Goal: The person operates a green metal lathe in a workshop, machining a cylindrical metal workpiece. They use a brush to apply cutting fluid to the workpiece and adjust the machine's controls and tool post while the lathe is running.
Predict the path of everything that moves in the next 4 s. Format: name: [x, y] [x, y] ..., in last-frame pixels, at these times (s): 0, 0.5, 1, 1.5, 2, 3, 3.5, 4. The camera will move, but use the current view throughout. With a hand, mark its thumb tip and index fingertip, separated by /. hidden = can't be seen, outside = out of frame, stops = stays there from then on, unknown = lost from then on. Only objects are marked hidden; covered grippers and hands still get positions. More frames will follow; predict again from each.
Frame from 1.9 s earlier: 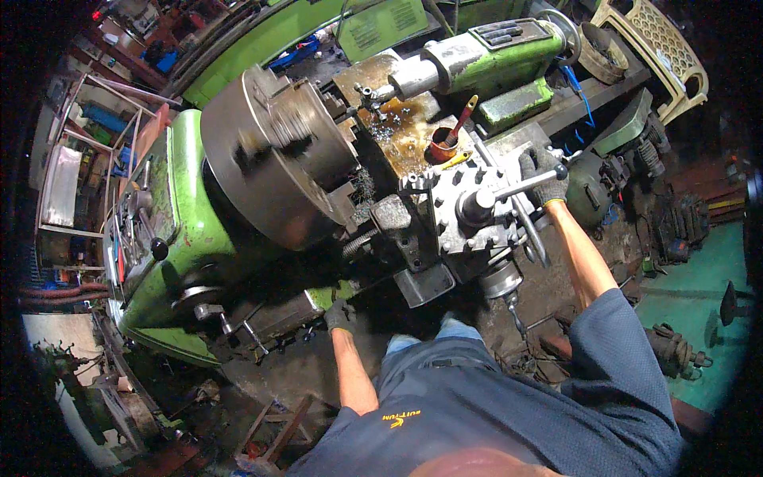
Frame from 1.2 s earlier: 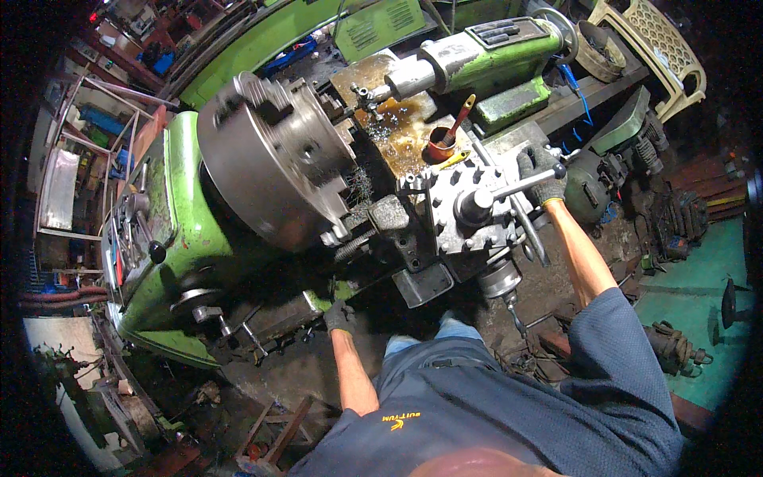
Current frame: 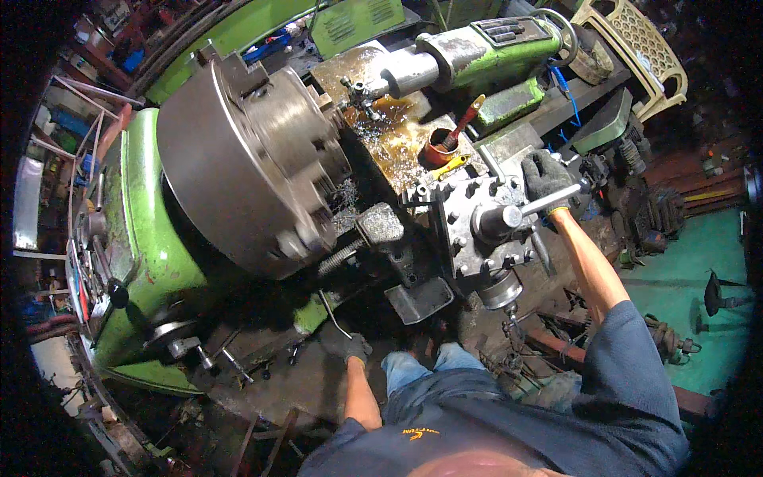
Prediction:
left hand: [358, 330]/[359, 336] [361, 331]/[351, 333] [265, 324]/[259, 319] [157, 230]/[157, 222] [150, 216]/[149, 217] stops

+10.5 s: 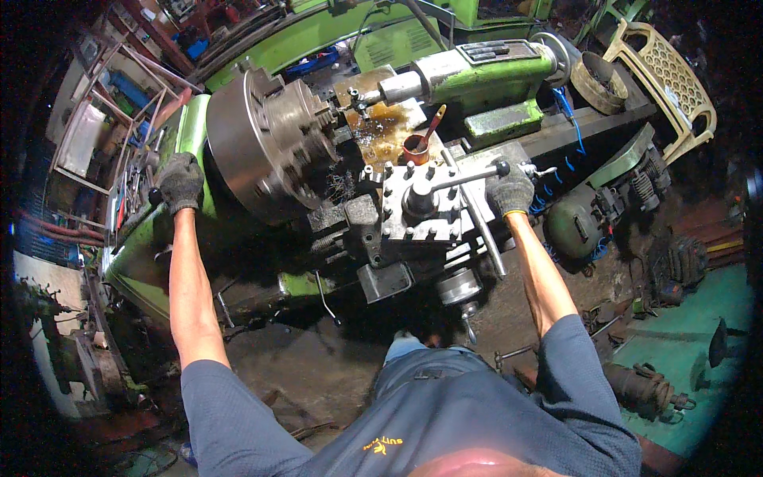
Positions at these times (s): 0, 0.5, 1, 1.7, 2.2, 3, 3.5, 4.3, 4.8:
left hand: [192, 163]/[190, 161] [190, 162]/[188, 164] [191, 163]/[189, 162] [190, 173]/[191, 164] [343, 234]/[343, 221] [502, 199]/[498, 163] [493, 201]/[490, 179] [520, 170]/[507, 162] [508, 163]/[499, 172]
right hand: [493, 171]/[498, 166] [492, 171]/[497, 167] [494, 175]/[498, 168] [491, 172]/[495, 170] [495, 175]/[496, 170] [489, 182]/[502, 164] [488, 180]/[497, 168] [544, 140]/[542, 136] [556, 56]/[564, 54]

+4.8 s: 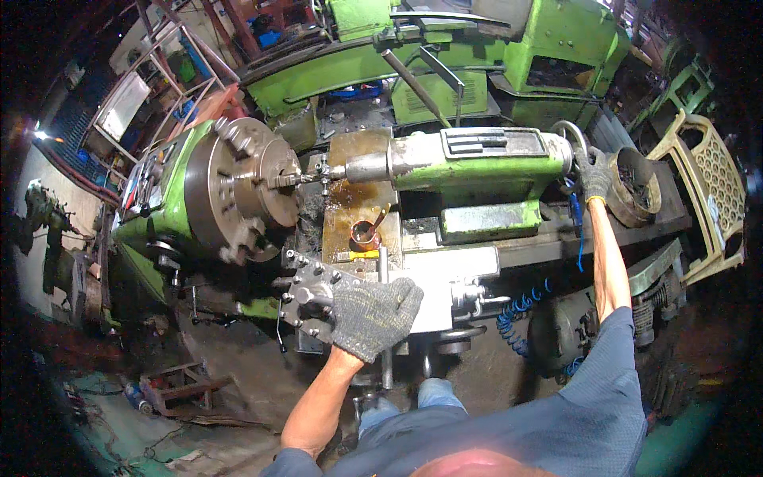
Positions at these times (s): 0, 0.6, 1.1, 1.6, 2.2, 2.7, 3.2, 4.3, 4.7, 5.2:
blue air blow gun: [576, 205] [576, 205] [576, 205] [576, 205] [576, 205] [576, 205] [576, 205] [554, 230] [395, 162] [372, 169]
tailstock handwheel: [571, 153] [580, 151] [591, 148] [599, 150] [598, 151] [600, 151] [606, 155] [578, 154] stops
left hand: [417, 294]/[405, 298] [420, 302]/[417, 296] [416, 317]/[417, 296] [411, 331]/[418, 306] [413, 328]/[415, 311] [411, 325]/[411, 313] [411, 316]/[410, 305] [383, 283]/[380, 272] [389, 260]/[385, 258] [382, 269]/[384, 257]
right hand: [581, 152]/[593, 150] [586, 149]/[595, 152] [597, 151]/[606, 151] [606, 155]/[612, 155] [604, 154]/[611, 154] [604, 154]/[610, 155] [609, 153]/[613, 153] [548, 254]/[549, 231] [411, 183]/[408, 163] [392, 188]/[378, 166]

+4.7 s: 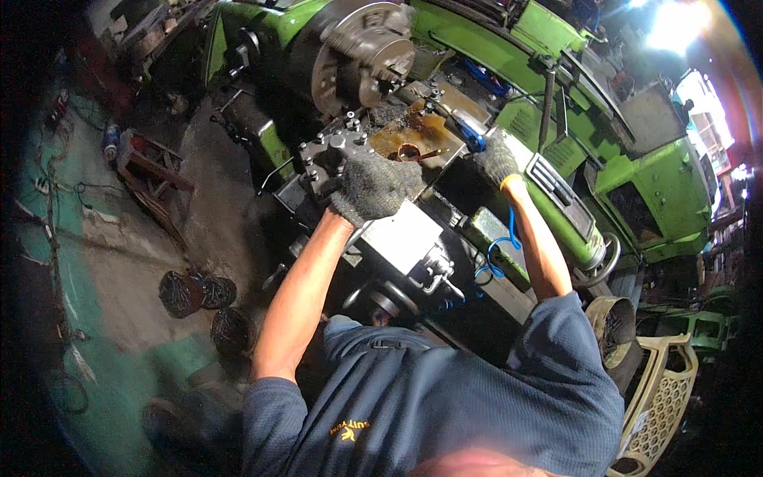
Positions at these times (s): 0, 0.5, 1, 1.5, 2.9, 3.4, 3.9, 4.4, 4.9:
blue air blow gun: [470, 136] [449, 124] [447, 116] [443, 103] [568, 297] [571, 293] [563, 294] stops
left hand: [415, 181]/[413, 178] [404, 183]/[414, 176] [407, 185]/[412, 177] [395, 190]/[407, 177] [395, 183]/[397, 175] [388, 183]/[395, 179] [378, 204]/[384, 191] [259, 196]/[248, 195] [260, 189]/[258, 192]
right hand: [469, 157]/[478, 144] [453, 148]/[457, 125] [445, 139]/[454, 128] [430, 125]/[440, 131] [537, 301]/[557, 293] [558, 291]/[563, 298] [555, 304]/[566, 304] [473, 216]/[487, 210] [416, 165]/[421, 156]

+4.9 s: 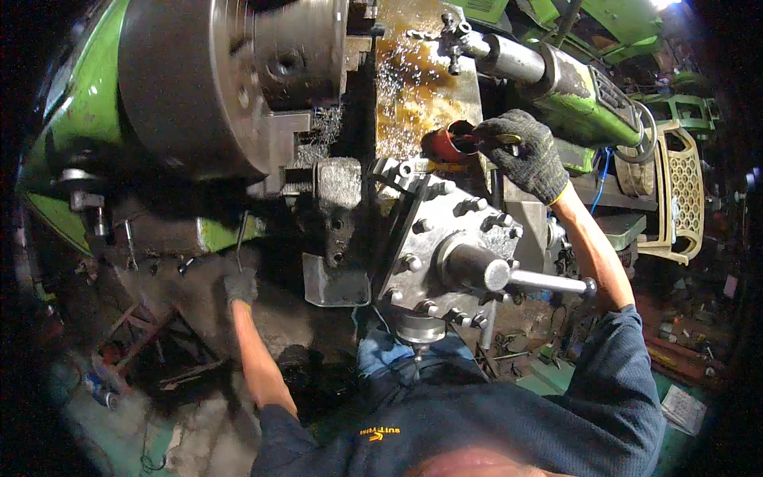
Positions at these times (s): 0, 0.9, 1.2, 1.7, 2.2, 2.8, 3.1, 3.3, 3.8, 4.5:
red-handled brush: [491, 140] [487, 40] [532, 100] [506, 141] stops
green lathe tailstock: [590, 105] [590, 105] [590, 105] [590, 105] [523, 100] [530, 101] [531, 100] [532, 99] [522, 98] [589, 104]
left hand: [248, 266]/[250, 269] [319, 324]/[319, 323] [305, 299]/[302, 291] [315, 311]/[300, 289] [465, 271]/[441, 224] [472, 281]/[468, 234] [473, 282]/[470, 234] [467, 291]/[460, 241] [475, 286]/[466, 244] [358, 335]/[317, 327]
right hand: [490, 144]/[488, 129] [470, 35]/[471, 37] [530, 95]/[530, 88] [561, 145]/[566, 129] [574, 152]/[574, 149] [574, 162]/[574, 160] [573, 164]/[573, 162] [573, 163]/[574, 162] [566, 156]/[567, 156] [581, 199]/[585, 190]

